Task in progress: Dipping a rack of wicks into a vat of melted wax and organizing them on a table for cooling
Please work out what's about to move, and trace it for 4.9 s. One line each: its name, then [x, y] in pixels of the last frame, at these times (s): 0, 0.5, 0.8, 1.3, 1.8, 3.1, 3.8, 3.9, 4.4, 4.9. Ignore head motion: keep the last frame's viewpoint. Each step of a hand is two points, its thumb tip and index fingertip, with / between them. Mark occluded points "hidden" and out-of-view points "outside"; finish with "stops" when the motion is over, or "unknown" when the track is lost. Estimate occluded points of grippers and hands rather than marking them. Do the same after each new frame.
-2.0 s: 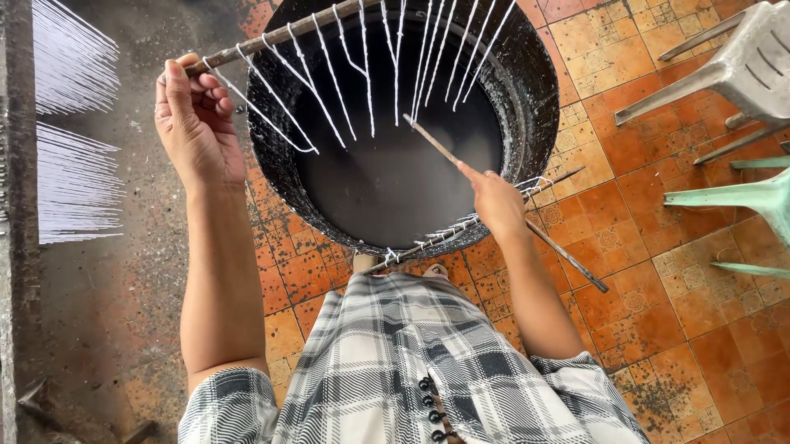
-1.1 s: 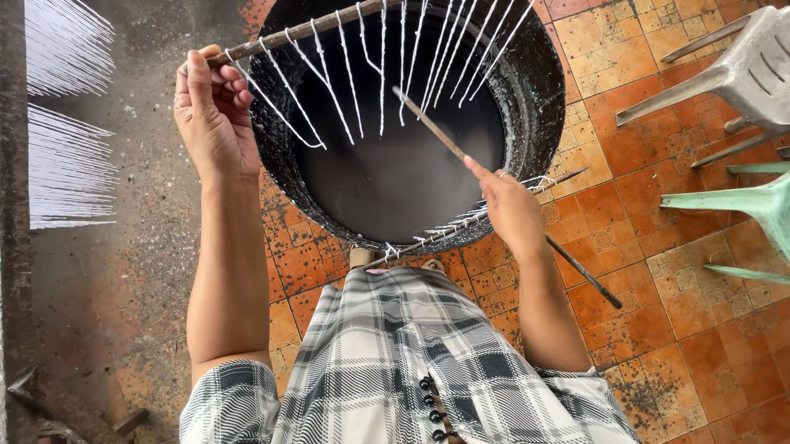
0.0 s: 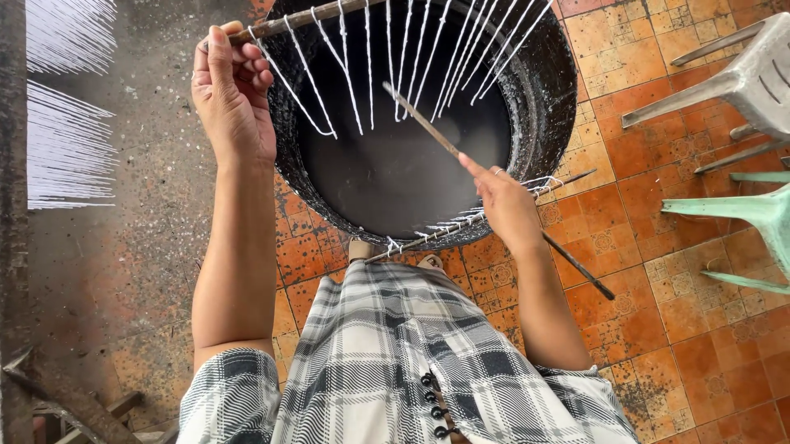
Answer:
wooden rod with hanging wicks: [364, 6] [367, 7] [364, 6] [369, 19] [369, 21] [398, 3] [443, 31] [442, 36] [442, 45] [446, 46]
thin wooden stick: [499, 191] [521, 222] [481, 170] [470, 212] [467, 218] [603, 241] [588, 78] [569, 72] [549, 64] [553, 61]
left hand: [214, 34]/[234, 32] [210, 24]/[232, 21] [214, 34]/[234, 31] [220, 35]/[244, 32] [217, 29]/[242, 26] [227, 28]/[245, 28] [247, 46]/[263, 47] [249, 48]/[265, 50] [257, 51]/[275, 53] [260, 50]/[279, 51]
right hand: [484, 185]/[465, 153] [479, 202]/[458, 185] [482, 185]/[464, 152] [451, 205]/[429, 178] [439, 204]/[423, 187] [553, 230]/[545, 221] [549, 67]/[549, 55] [537, 57]/[538, 40] [528, 51]/[525, 32] [537, 52]/[549, 22]

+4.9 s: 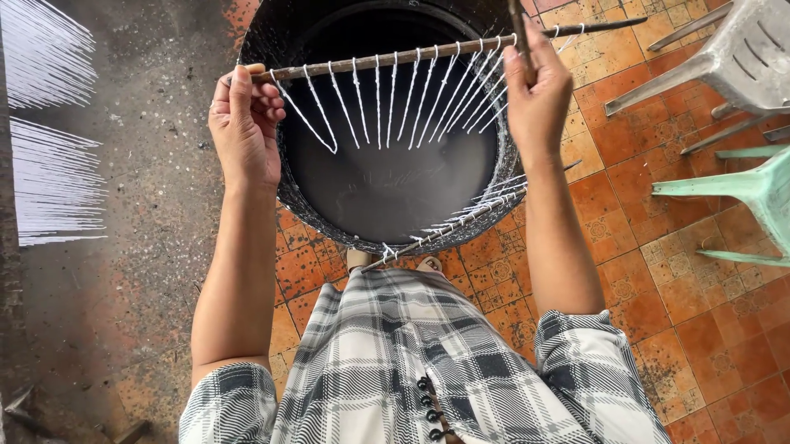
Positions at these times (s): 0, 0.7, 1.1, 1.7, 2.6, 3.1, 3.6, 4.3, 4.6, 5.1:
wooden rod with hanging wicks: [422, 53] [431, 63] [439, 79] [449, 89] [432, 81] [431, 68] [453, 65] [470, 58] [450, 85] [447, 101]
thin wooden stick: [527, 59] [610, 79] [618, 90] [624, 98] [544, 220] [465, 213] [454, 203] [524, 231] [655, 159] [587, 118]
left hand: [239, 72]/[258, 71] [229, 74]/[248, 77] [262, 89]/[266, 95] [291, 108]/[290, 119] [285, 101]/[294, 109] [279, 102]/[291, 110] [274, 99]/[287, 110] [272, 79]/[283, 92] [279, 100]/[288, 107] [274, 115]/[283, 119]
right hand: [511, 52]/[521, 23] [601, 43]/[633, 37] [611, 59]/[615, 53] [621, 63]/[626, 57] [537, 226]/[529, 204] [437, 204]/[426, 182] [415, 188]/[402, 180] [467, 230]/[466, 227] [597, 159]/[599, 161] [566, 91]/[571, 99]

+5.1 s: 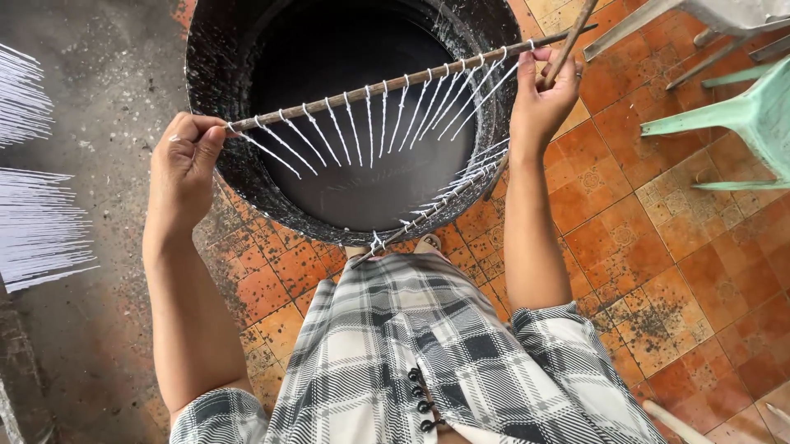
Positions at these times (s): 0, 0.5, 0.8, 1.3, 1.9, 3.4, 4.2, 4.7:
wooden rod with hanging wicks: [401, 83] [405, 82] [403, 83] [390, 97] [371, 99] [362, 78] [348, 72] [361, 74]
thin wooden stick: [552, 76] [537, 77] [538, 78] [579, 73] [584, 78] [537, 69] [609, 47] [602, 59]
white wick string: hidden hidden [479, 94] [506, 100] [525, 90] [452, 78] [539, 65] [542, 73]
left hand: [220, 128]/[232, 131] [222, 131]/[236, 134] [218, 133]/[232, 137] [208, 142]/[223, 145] [181, 154]/[196, 158] [172, 152]/[186, 155] [167, 148]/[179, 152] [176, 143]/[191, 146]
right hand: [527, 51]/[533, 59] [502, 66]/[514, 67] [511, 61]/[518, 71] [553, 55]/[568, 61] [577, 47]/[592, 41] [500, 38]/[499, 39] [593, 13]/[600, 22] [594, 20]/[593, 7]

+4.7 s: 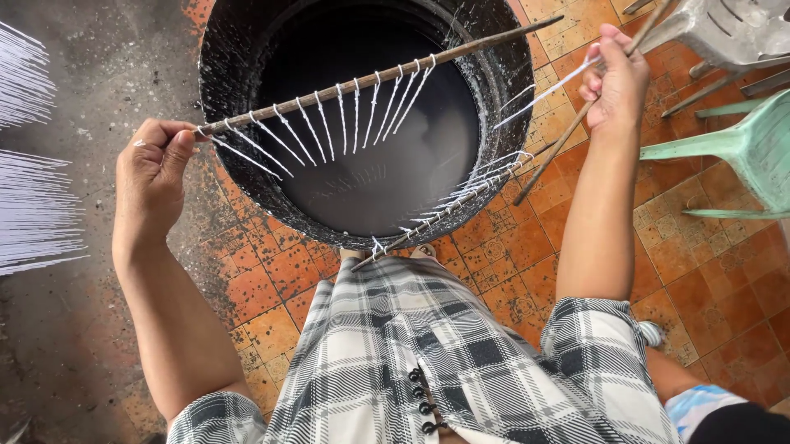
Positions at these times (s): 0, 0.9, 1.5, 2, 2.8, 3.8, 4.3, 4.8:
wooden rod with hanging wicks: [377, 78] [372, 95] [385, 97] [381, 98] [390, 90] [398, 84] [393, 74] [366, 53]
thin wooden stick: [607, 80] [590, 62] [537, 71] [498, 71] [515, 85] [549, 82] [552, 89] [553, 196]
white wick string: [549, 90] [521, 75] [441, 109] [429, 110] [441, 109] hidden hidden hidden
left hand: [189, 132]/[203, 137] [185, 148]/[199, 152] [200, 143]/[213, 146] [200, 143]/[213, 149] [203, 137]/[217, 141] [207, 133]/[219, 137] [200, 126]/[214, 130] [197, 115]/[209, 120]
right hand: [602, 43]/[601, 31] [559, 27]/[567, 13] [481, 65]/[495, 34] [454, 68]/[468, 40] [476, 88]/[482, 77] [519, 68]/[524, 75] [534, 90]/[540, 83] [524, 172]/[519, 157]

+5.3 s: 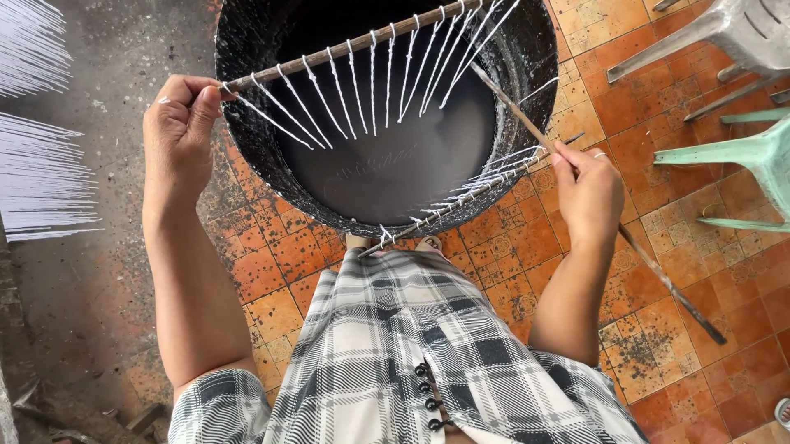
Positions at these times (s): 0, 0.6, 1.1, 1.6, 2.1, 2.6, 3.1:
wooden rod with hanging wicks: [389, 32] [381, 17] [382, 19] [378, 21] [382, 4] [392, 20] [398, 49]
thin wooden stick: [592, 197] [544, 167] [555, 177] [522, 173] [539, 187] [613, 147] [650, 124]
left hand: [212, 88]/[229, 96] [208, 80]/[227, 89] [215, 81]/[232, 90] [222, 78]/[238, 85] [213, 63]/[229, 75] [219, 80]/[235, 92] [219, 105]/[231, 112]
right hand: [553, 157]/[555, 146] [500, 131]/[501, 130] [510, 142]/[506, 132] [475, 141]/[476, 136] [481, 159]/[482, 156] [612, 165]/[596, 156] [629, 144]/[634, 117]

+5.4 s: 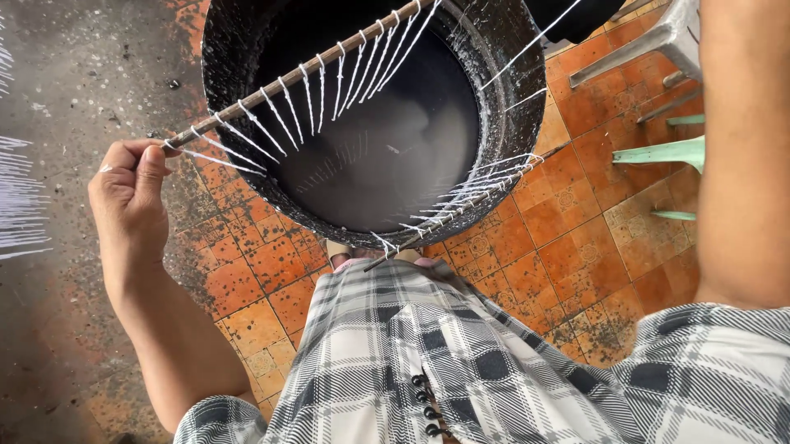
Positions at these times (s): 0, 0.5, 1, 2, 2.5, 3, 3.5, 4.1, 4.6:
wooden rod with hanging wicks: [327, 57] [310, 53] [256, 40] [288, 30] [293, 37] [311, 44] [295, 37] [252, 17] [221, 10]
thin wooden stick: hidden hidden hidden [451, 42] [455, 61] [428, 92] [409, 69] [406, 57] [398, 58]
white wick string: hidden hidden [465, 54] [414, 93] [426, 111] [417, 125] [416, 107] [408, 102] [396, 92]
left hand: [153, 145]/[171, 152] [142, 144]/[160, 150] [135, 138]/[153, 142] [190, 111]/[208, 117] [193, 123]/[210, 128] [219, 123]/[232, 128] [203, 117]/[217, 122] [155, 99]/[175, 105] [130, 85]/[154, 93]

